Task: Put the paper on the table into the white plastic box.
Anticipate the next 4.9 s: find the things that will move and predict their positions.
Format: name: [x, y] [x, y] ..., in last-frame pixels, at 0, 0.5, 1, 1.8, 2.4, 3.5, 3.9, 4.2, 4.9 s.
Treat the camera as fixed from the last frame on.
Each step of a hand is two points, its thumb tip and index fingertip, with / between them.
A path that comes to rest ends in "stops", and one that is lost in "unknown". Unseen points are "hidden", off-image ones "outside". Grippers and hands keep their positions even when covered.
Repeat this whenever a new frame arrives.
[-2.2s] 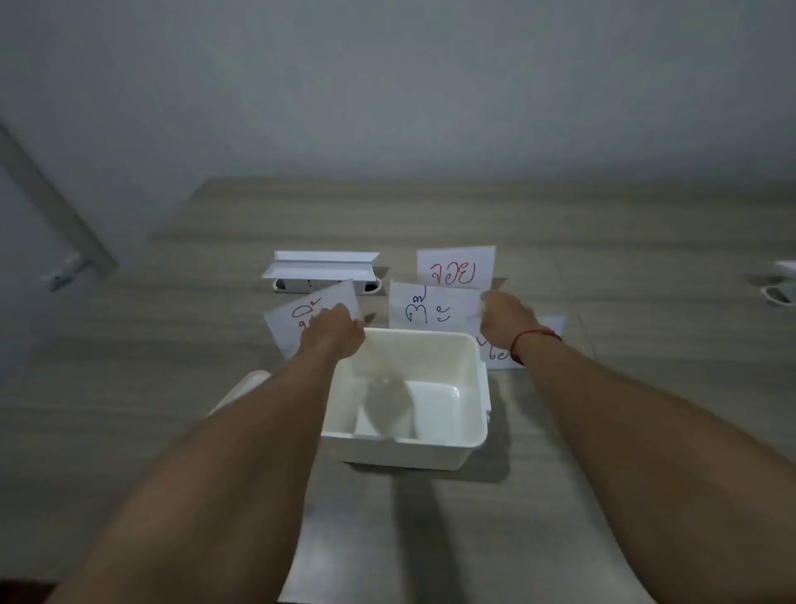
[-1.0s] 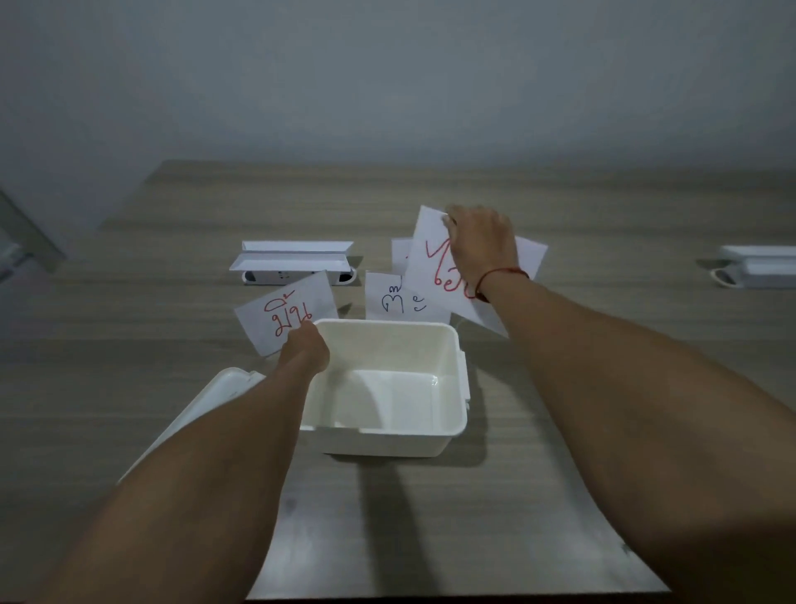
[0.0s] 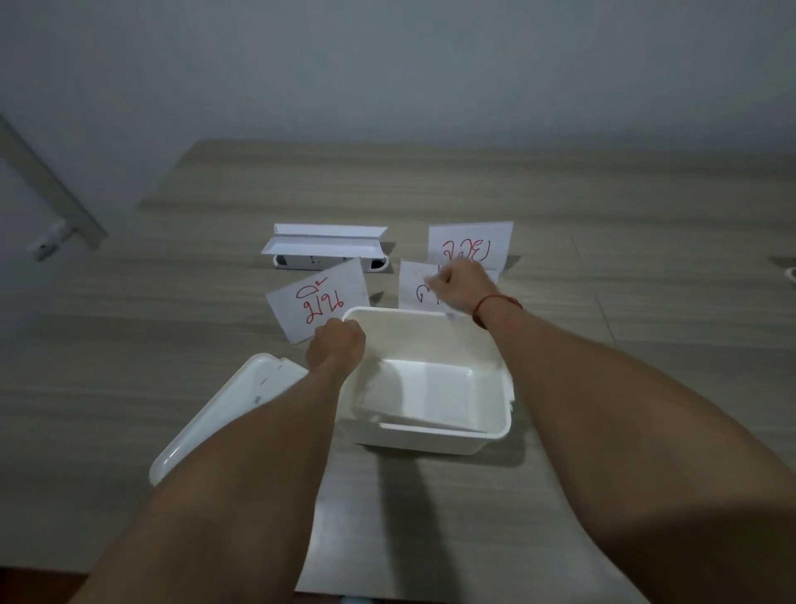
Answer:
white plastic box: [423, 380] [426, 376] [427, 381] [416, 389] [412, 379] [430, 387] [421, 383] [428, 386] [425, 349]
paper card with blue writing: [438, 290] [439, 291] [437, 260] hidden hidden hidden hidden hidden hidden
paper card with red มิ้น: [318, 299] [318, 299] [318, 299] [318, 299] [324, 296] [408, 299] [423, 376] [420, 343] [420, 343]
left hand: [343, 323]/[340, 336] [345, 317]/[339, 337] [343, 331]/[340, 336] [345, 336]/[347, 340] [326, 273]/[312, 274] [416, 272]/[400, 275] [424, 374]/[406, 375] [386, 327]/[381, 334] [353, 301]/[349, 308]
right hand: [429, 277]/[438, 297] [452, 280]/[460, 261] [460, 232]/[450, 224] [418, 353]/[428, 383] [411, 336]/[426, 317] [494, 339]/[487, 311] [501, 342]/[488, 316] [505, 341]/[490, 314] [497, 311]/[484, 290]

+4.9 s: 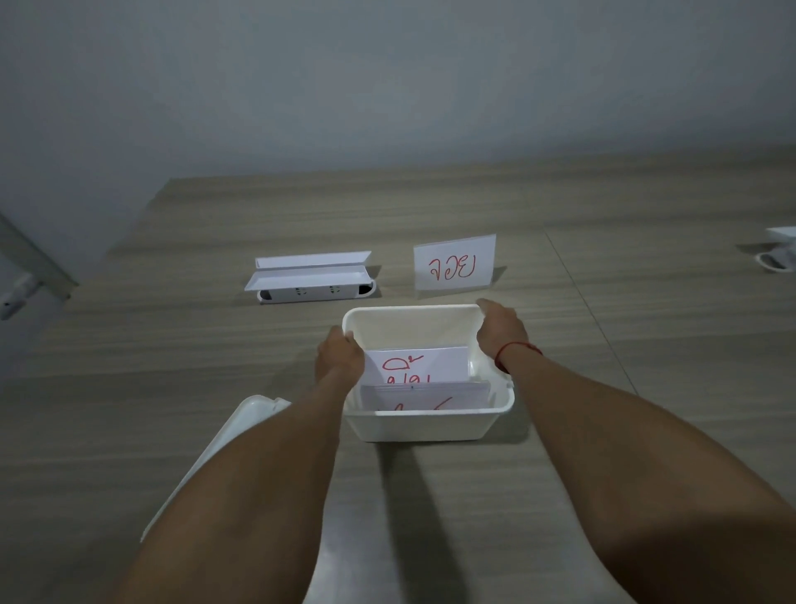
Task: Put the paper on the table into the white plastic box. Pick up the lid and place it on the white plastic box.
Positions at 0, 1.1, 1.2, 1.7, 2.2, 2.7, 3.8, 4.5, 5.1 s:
white plastic box: [425, 372] [432, 315] [432, 317] [435, 328] [429, 330] [431, 337] [425, 378] stops
white plastic lid with handle: [226, 448] [226, 448] [226, 448] [226, 448] [226, 448] [226, 448] [270, 474] [253, 493] [170, 250]
paper card with red จอย: [454, 264] [441, 259] [437, 252] [451, 262] [430, 334] [420, 354] stops
left hand: [346, 331]/[342, 338] [355, 295]/[354, 305] [356, 295]/[354, 304] [351, 289]/[354, 305] [350, 297]/[356, 309] [353, 301]/[357, 316] [168, 500]/[157, 529] [147, 546]/[155, 593] outside
right hand: [493, 325]/[477, 305] [447, 252]/[443, 244] [447, 243]/[440, 233] [445, 213]/[446, 225] [420, 291]/[421, 302] [471, 285]/[479, 280] [255, 414]/[279, 400] [262, 425]/[300, 423] [247, 213]/[245, 216]

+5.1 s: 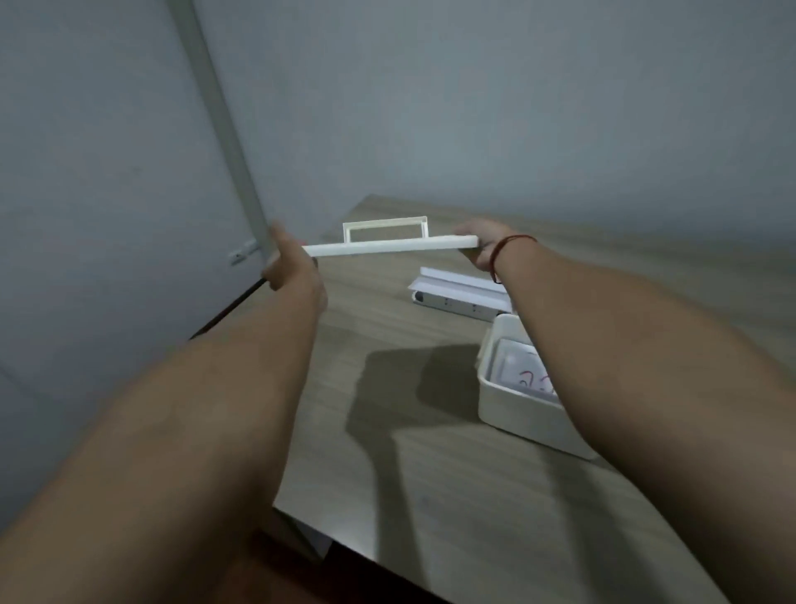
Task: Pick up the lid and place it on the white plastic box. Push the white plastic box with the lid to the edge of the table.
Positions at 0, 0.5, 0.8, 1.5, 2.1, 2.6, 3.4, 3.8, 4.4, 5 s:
white plastic box: [529, 392] [529, 392] [529, 392] [529, 392] [529, 392] [529, 392] [529, 392] [529, 392] [563, 393] [562, 389]
white plastic lid with handle: [388, 244] [537, 298] [572, 335] [557, 367] stops
left hand: [279, 216]/[297, 245] [475, 276]/[452, 286] [503, 304]/[480, 312] [494, 343]/[475, 347] [498, 335]/[478, 342] [495, 337]/[463, 339] [492, 335]/[486, 348] [494, 336]/[484, 341] [526, 320]/[484, 337] [531, 355]/[481, 330]
right hand: [457, 231]/[458, 232] [614, 293]/[625, 303] [652, 333]/[667, 347] [632, 371]/[639, 380] [631, 367]/[641, 379] [628, 366]/[632, 394] [630, 364]/[642, 395] [630, 362]/[635, 379] [598, 336]/[629, 372] [586, 368]/[647, 366]

